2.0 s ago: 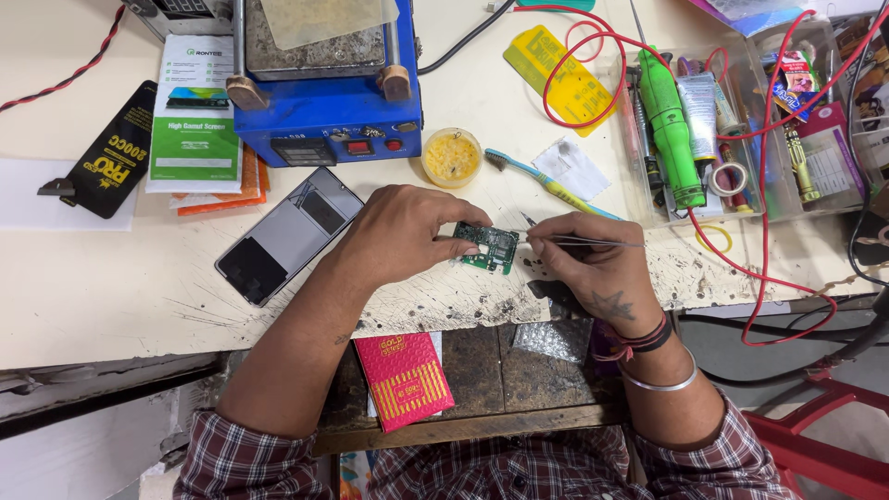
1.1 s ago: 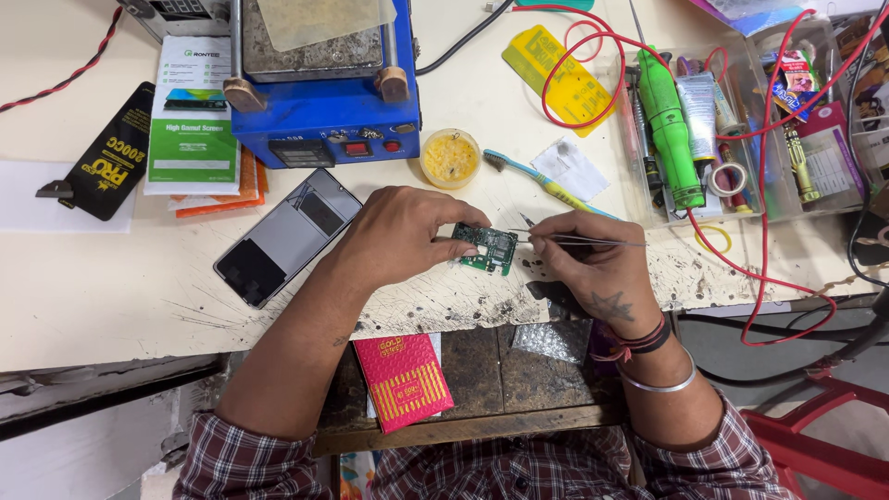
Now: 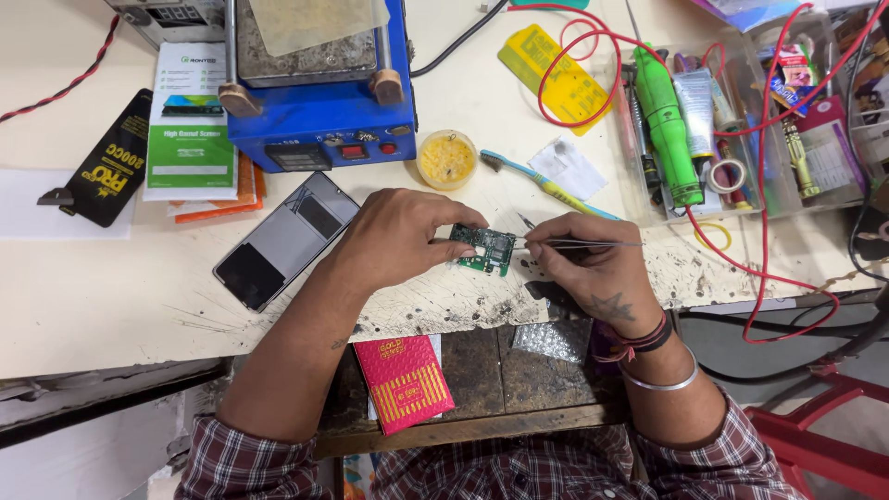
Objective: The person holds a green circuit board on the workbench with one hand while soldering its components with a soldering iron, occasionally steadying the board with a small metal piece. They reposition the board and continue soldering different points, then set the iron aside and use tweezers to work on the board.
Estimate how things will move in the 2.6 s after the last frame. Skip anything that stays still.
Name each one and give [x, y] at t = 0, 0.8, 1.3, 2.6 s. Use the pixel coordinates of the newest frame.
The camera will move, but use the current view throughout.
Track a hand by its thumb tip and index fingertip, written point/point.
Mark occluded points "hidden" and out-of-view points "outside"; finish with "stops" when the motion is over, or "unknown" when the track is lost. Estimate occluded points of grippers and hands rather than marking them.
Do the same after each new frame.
left hand: [470, 260]/[479, 227] [471, 259]/[477, 224] [462, 259]/[474, 219] [359, 285]/[344, 275]

